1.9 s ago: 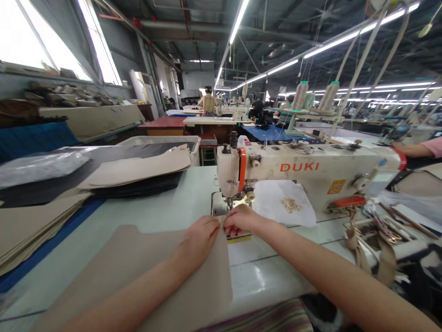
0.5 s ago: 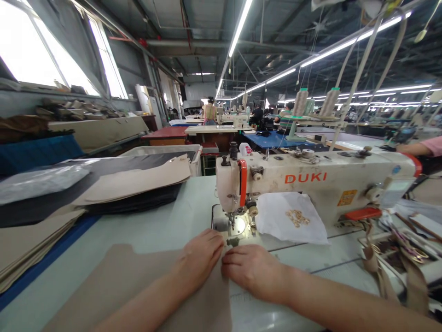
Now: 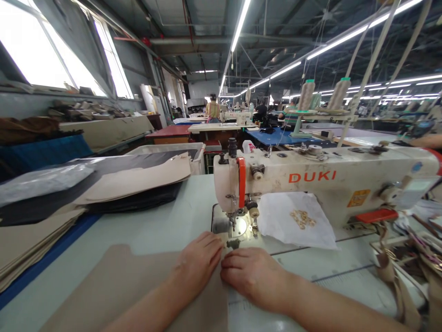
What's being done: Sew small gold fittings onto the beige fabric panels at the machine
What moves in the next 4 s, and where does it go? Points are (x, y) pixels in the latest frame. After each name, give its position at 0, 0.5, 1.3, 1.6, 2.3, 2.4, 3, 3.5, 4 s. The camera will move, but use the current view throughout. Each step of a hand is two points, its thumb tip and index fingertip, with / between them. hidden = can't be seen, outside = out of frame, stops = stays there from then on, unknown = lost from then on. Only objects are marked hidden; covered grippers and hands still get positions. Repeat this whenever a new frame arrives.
beige fabric panel: (146, 293) (150, 292) (134, 312) (154, 292) (167, 269) (167, 269) (163, 279) (165, 272) (167, 264)
beige loop with gold fitting: (224, 251) (226, 250) (223, 242) (232, 233) (234, 224) stops
left hand: (221, 247)/(223, 256) (225, 247)/(225, 256) (219, 254)/(229, 251) (228, 242)/(236, 242) (231, 230)/(237, 230) (231, 230)/(236, 229) (231, 230)/(236, 230) (231, 232)/(235, 235) (231, 228)/(236, 229)
right hand: (226, 283)/(227, 285) (226, 284)/(227, 283) (227, 269)/(227, 268) (236, 256)/(236, 255) (238, 243)/(236, 242) (238, 242)/(236, 241) (237, 248)/(236, 246) (236, 251)/(237, 251) (237, 246)/(236, 247)

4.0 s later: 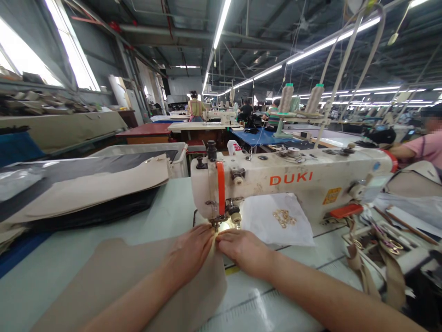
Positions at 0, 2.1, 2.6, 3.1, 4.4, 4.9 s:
beige fabric panel: (137, 288) (86, 191) (95, 191) stops
beige fabric panel: (7, 240) (7, 240) hidden hidden outside outside
left hand: (213, 237)/(219, 236) (110, 200)/(106, 187) outside (5, 296)/(3, 295) unknown

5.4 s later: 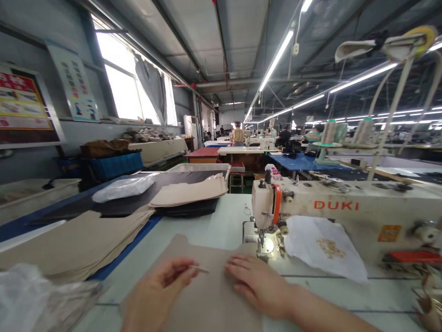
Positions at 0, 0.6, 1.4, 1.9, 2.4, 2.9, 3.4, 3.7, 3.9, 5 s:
beige fabric panel: (200, 288) (200, 273) (211, 257) (212, 260) (210, 261) (203, 263) stops
narrow beige fabric strip: (201, 269) (259, 257) (254, 246) (254, 243) (256, 242) (265, 259) (263, 257) (261, 254) (263, 255) (260, 250)
small gold ring fitting: hidden hidden hidden hidden (304, 252) (262, 263) (262, 260) (261, 257) (262, 259) (263, 251)
left hand: (208, 271)/(203, 268) (257, 257)/(255, 255) (255, 249)/(253, 253) (256, 247)/(254, 250) (257, 245)/(256, 250) (261, 262)/(263, 264) (257, 261)/(262, 263) (259, 259)/(262, 260) (259, 258)/(263, 263) (259, 250)/(260, 255)
right hand: (237, 289)/(225, 268) (260, 261)/(260, 267) (325, 237)/(324, 239) (319, 238)/(317, 242) (300, 248)/(300, 254) (258, 264)/(260, 269) (258, 261)/(264, 262) (259, 259)/(262, 263) (262, 262)/(262, 265) (266, 250)/(266, 249)

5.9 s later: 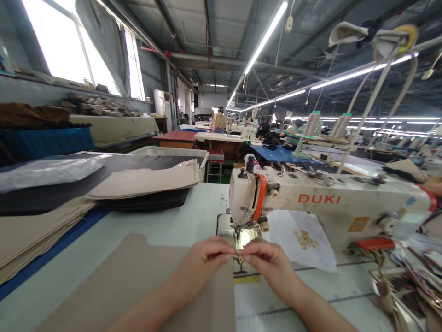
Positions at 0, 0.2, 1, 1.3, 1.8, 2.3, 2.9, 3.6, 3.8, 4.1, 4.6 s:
beige fabric panel: (148, 289) (148, 289) (148, 289) (148, 289) (148, 289) (148, 289) (148, 289) (148, 289) (148, 289) (148, 289) (145, 308)
narrow beige fabric strip: (236, 254) (237, 254) (233, 251) (232, 259) (229, 262) (231, 260) (233, 257) stops
small gold ring fitting: (240, 258) (240, 258) (238, 252) (235, 260) (231, 263) (234, 261) (235, 258) (237, 257) (237, 256) (237, 256) (240, 259)
left hand: (231, 256)/(236, 259) (235, 261)/(233, 261) (234, 247)/(232, 250) (238, 259)/(233, 261) (226, 265)/(223, 266) (230, 264)/(225, 262) (232, 260)/(226, 259) (230, 258)/(232, 264) (230, 258)/(232, 264) (230, 259)/(232, 265) (224, 266)/(224, 247)
right hand: (244, 259)/(241, 257) (243, 261)/(240, 257) (238, 254)/(240, 253) (235, 259)/(238, 258) (231, 266)/(234, 266) (239, 262)/(239, 268) (236, 260)/(235, 260) (239, 259)/(235, 261) (240, 259)/(234, 262) (239, 260)/(233, 263) (243, 262)/(241, 267)

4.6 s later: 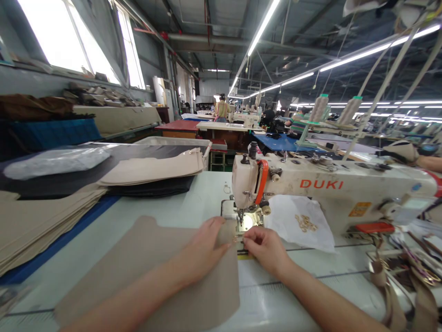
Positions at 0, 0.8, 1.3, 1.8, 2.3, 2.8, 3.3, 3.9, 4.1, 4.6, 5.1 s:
beige fabric panel: (159, 275) (153, 303) (162, 297) (166, 287) (173, 273) (178, 265) (183, 254) (182, 255) (181, 255) (179, 256) (173, 260)
left hand: (228, 245)/(228, 228) (230, 241)/(234, 249) (229, 241)/(233, 248) (232, 239)/(233, 248) (234, 239)/(233, 249) (234, 237)/(234, 246) stops

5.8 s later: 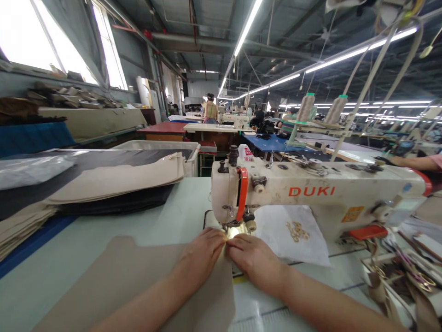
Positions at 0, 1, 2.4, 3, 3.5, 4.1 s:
beige fabric panel: (147, 289) (143, 297) (153, 280) (149, 284) outside hidden
narrow beige fabric strip: (227, 239) (227, 238) (227, 237) (226, 239) (208, 270) hidden
left hand: (225, 243)/(229, 247) (225, 240)/(229, 244) (225, 241)/(229, 240) (224, 240)/(229, 239) (202, 286)/(213, 263) unknown
right hand: (230, 260)/(229, 260) (229, 257)/(229, 256) (230, 261)/(228, 262) (229, 261)/(227, 261) (215, 297)/(211, 297) (216, 297)/(201, 294)

